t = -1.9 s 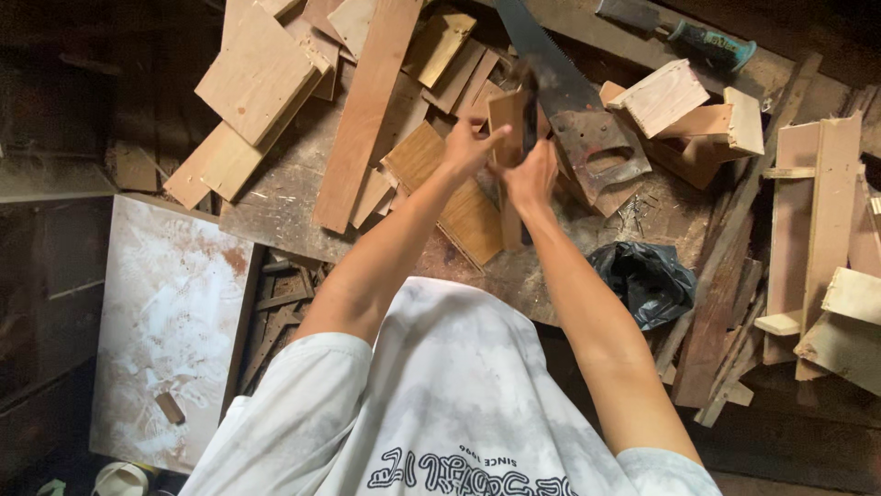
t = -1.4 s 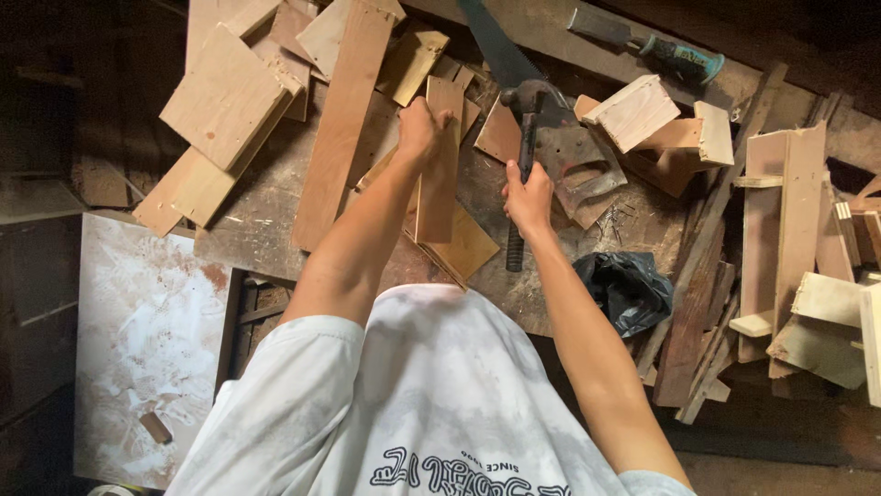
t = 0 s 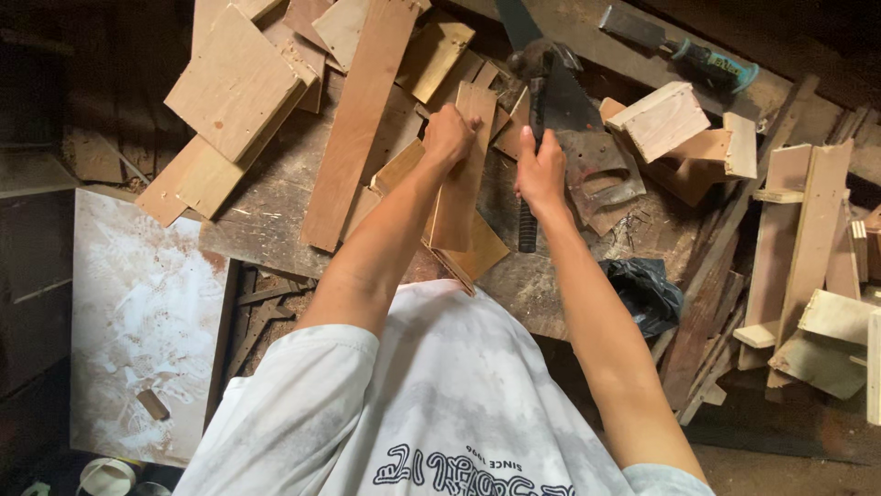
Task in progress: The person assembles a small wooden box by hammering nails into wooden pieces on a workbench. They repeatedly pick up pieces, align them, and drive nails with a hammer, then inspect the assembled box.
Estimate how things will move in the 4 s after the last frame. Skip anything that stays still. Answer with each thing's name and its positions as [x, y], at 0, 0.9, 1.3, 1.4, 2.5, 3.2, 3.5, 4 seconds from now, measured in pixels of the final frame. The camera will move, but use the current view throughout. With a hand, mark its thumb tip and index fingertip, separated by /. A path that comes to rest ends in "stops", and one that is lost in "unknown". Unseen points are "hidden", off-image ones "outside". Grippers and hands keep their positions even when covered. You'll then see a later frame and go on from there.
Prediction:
claw hammer with black handle: [533, 135] [566, 161] [603, 192] [614, 197] [552, 197] [574, 189] [569, 184] [553, 184]
narrow wooden plank: [463, 168] [471, 171] [485, 170] [492, 168] [445, 130] stops
left hand: [478, 119]/[457, 122] [486, 115]/[468, 117] [537, 111]/[518, 122] [547, 115]/[524, 117] [514, 95]/[492, 61] [513, 99]/[493, 79] stops
right hand: [525, 130]/[529, 150] [559, 144]/[551, 170] [587, 179]/[589, 208] [596, 189]/[598, 214] [540, 190]/[540, 207] [561, 185]/[564, 199] [553, 178]/[555, 191] [544, 175]/[545, 189]

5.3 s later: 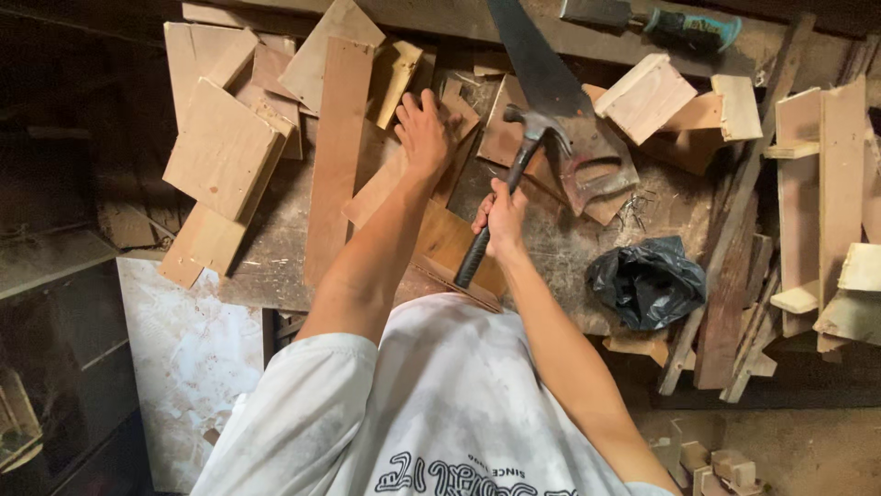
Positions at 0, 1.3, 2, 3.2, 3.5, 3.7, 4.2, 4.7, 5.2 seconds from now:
claw hammer with black handle: [507, 185] [522, 177] [520, 176] [507, 164] [510, 163] [505, 158] [502, 159] [501, 158] [504, 168]
left hand: [457, 114]/[431, 99] [456, 112]/[430, 98] [463, 136]/[438, 94] [463, 132]/[433, 88] [460, 130]/[430, 88] [460, 129]/[430, 88] [465, 125]/[435, 109] [440, 127]/[432, 101] [444, 125]/[441, 122]
right hand: [498, 180]/[496, 190] [509, 179]/[522, 185] [507, 176]/[521, 185] [495, 168]/[508, 167] [500, 171]/[529, 149] [494, 163]/[507, 170] [490, 163]/[501, 164] [495, 166]/[516, 139] [493, 167]/[501, 180]

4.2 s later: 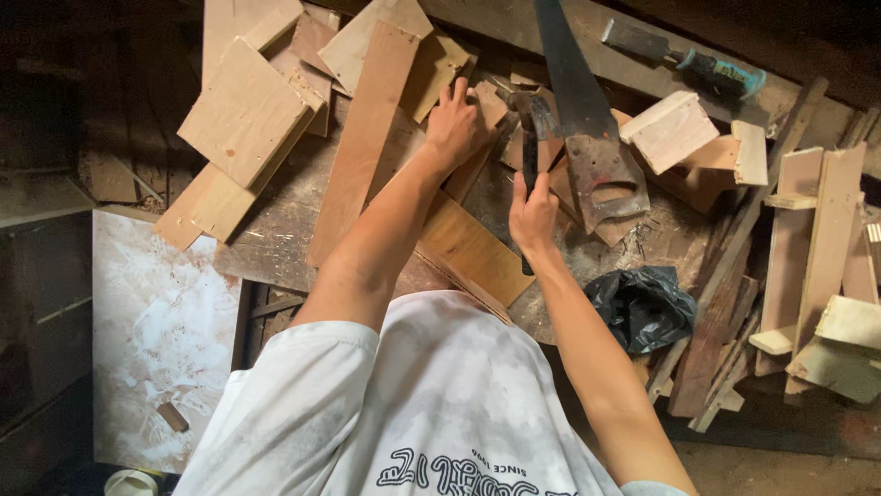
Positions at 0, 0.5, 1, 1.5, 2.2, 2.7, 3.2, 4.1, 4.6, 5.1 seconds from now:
claw hammer with black handle: [530, 172] [533, 171] [528, 182] [526, 164] [527, 166] [555, 184] [559, 237] [570, 288] [583, 283] [564, 307]
narrow wooden plank: [438, 152] [432, 157] [435, 155] [438, 148] [439, 147] [459, 146] [469, 194] [516, 213] [467, 178] [483, 172]
left hand: [494, 134]/[465, 114] [465, 133]/[461, 106] [469, 131]/[466, 128] [469, 138]/[466, 126] [484, 136]/[469, 101] [493, 131]/[466, 70] [507, 197]/[523, 136] [543, 225]/[512, 224] [479, 123]/[471, 156] [504, 113]/[484, 125]
right hand: [518, 174]/[527, 177] [527, 178]/[550, 155] [517, 179]/[521, 193] [515, 165]/[521, 176] [516, 164]/[523, 172] [544, 182]/[545, 185] [544, 243]/[557, 242] [551, 295]/[561, 301] [568, 291]/[576, 292] [564, 318]/[560, 305]

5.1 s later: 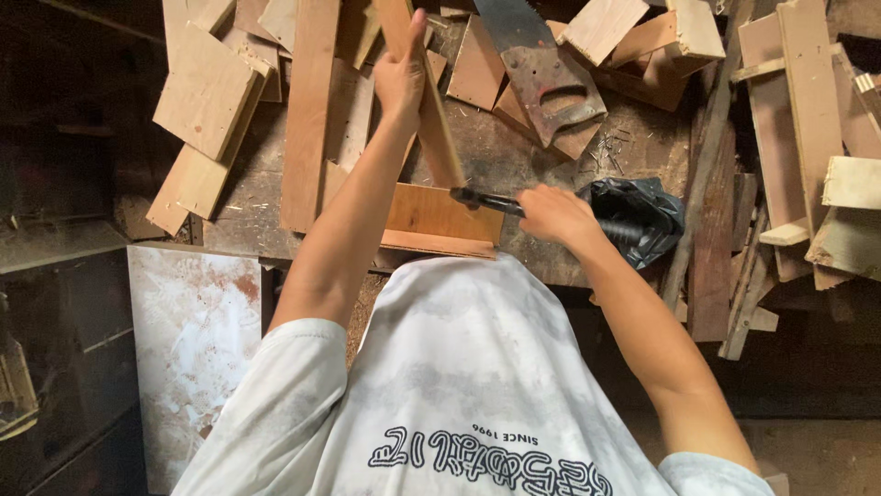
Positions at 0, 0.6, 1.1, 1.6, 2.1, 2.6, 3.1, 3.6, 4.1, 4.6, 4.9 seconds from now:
claw hammer with black handle: [530, 211] [552, 219] [566, 196] [545, 202] [494, 221] [464, 204] [585, 173] [569, 162] [461, 167] stops
narrow wooden plank: [424, 96] [425, 113] [416, 137] [422, 137] [412, 156] [400, 155] [409, 145] [399, 116] [429, 129] [448, 128] [472, 105]
L-shaped wooden box assembly: [439, 222] [439, 222] [439, 222] [439, 222] [439, 222] [439, 222] [439, 222] [439, 222] [439, 222] [423, 194] [435, 181]
left hand: [419, 27]/[417, 57] [417, 31]/[428, 68] [406, 68]/[408, 82] [407, 71]/[404, 101] [413, 82]/[428, 111] [400, 90]/[418, 117] [410, 92]/[419, 106] [365, 98]/[373, 98] [355, 146]/[354, 153] [366, 201]/[352, 178] [375, 190]/[371, 170]
right hand: [531, 220]/[527, 211] [542, 229]/[531, 215] [544, 210]/[538, 198] [524, 214]/[523, 199] [500, 226]/[490, 210] [485, 212]/[487, 202] [583, 181]/[586, 183] [579, 179]/[600, 165] [466, 190]/[485, 151] [472, 196]/[489, 166] [498, 178]/[516, 126]

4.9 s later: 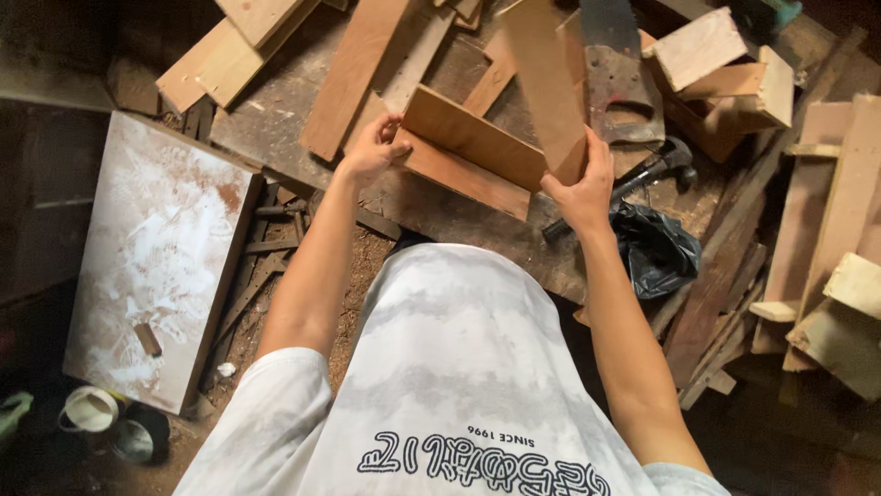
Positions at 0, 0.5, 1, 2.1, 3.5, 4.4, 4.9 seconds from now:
narrow wooden plank: [546, 90] [583, 109] [571, 91] [503, 176] [601, 173] [526, 186] [526, 169]
L-shaped wooden box assembly: [468, 153] [471, 144] [483, 183] [488, 192] [491, 170] [479, 188] [468, 174]
left hand: [407, 143]/[407, 120] [417, 146]/[413, 130] [423, 146]/[427, 129] [447, 151]/[447, 121] [463, 155]/[464, 132] [463, 150]/[461, 166] [441, 158]/[442, 163]
right hand: [545, 174]/[584, 126] [563, 165]/[562, 149] [559, 166]/[579, 146] [530, 225]/[554, 177] [573, 171]/[569, 160] [487, 207]/[509, 147] [495, 189]/[501, 132]

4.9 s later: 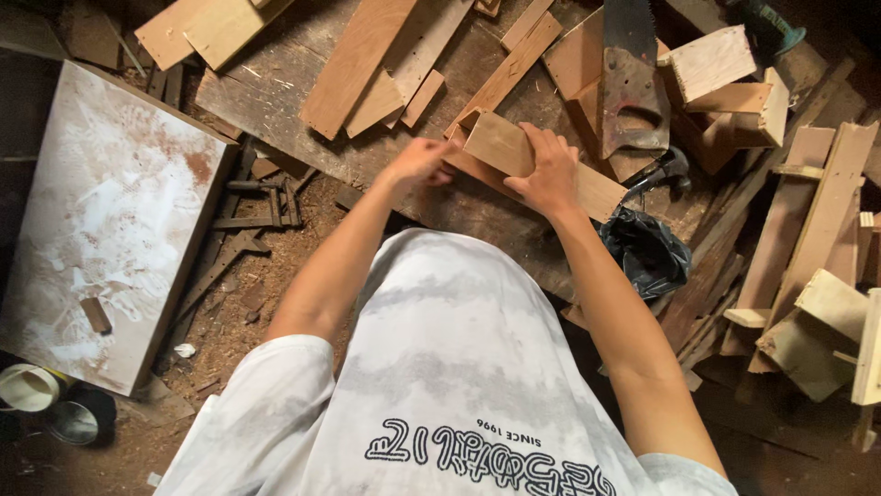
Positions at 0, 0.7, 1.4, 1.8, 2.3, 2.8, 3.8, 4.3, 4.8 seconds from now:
narrow wooden plank: [542, 167] [615, 136] [568, 177] [547, 177] [530, 150] [490, 139] [575, 243] [570, 234] [574, 198]
L-shaped wooden box assembly: [485, 165] [553, 118] [515, 167] [506, 171] [511, 178] [502, 208] [530, 153] stops
left hand: [453, 147]/[451, 153] [519, 125]/[514, 103] [486, 126]/[476, 89] [493, 102]/[492, 95] [509, 101]/[505, 108] [504, 78]/[492, 78] [628, 233]/[616, 224] [626, 219]/[610, 216] [632, 171]/[614, 170]
right hand: [508, 183]/[523, 127] [572, 174]/[606, 116] [528, 178]/[572, 130] [508, 178]/[547, 132] [516, 189]/[553, 145] [508, 155]/[516, 150] [625, 256]/[648, 237] [612, 248]/[618, 242] [603, 249]/[602, 244]

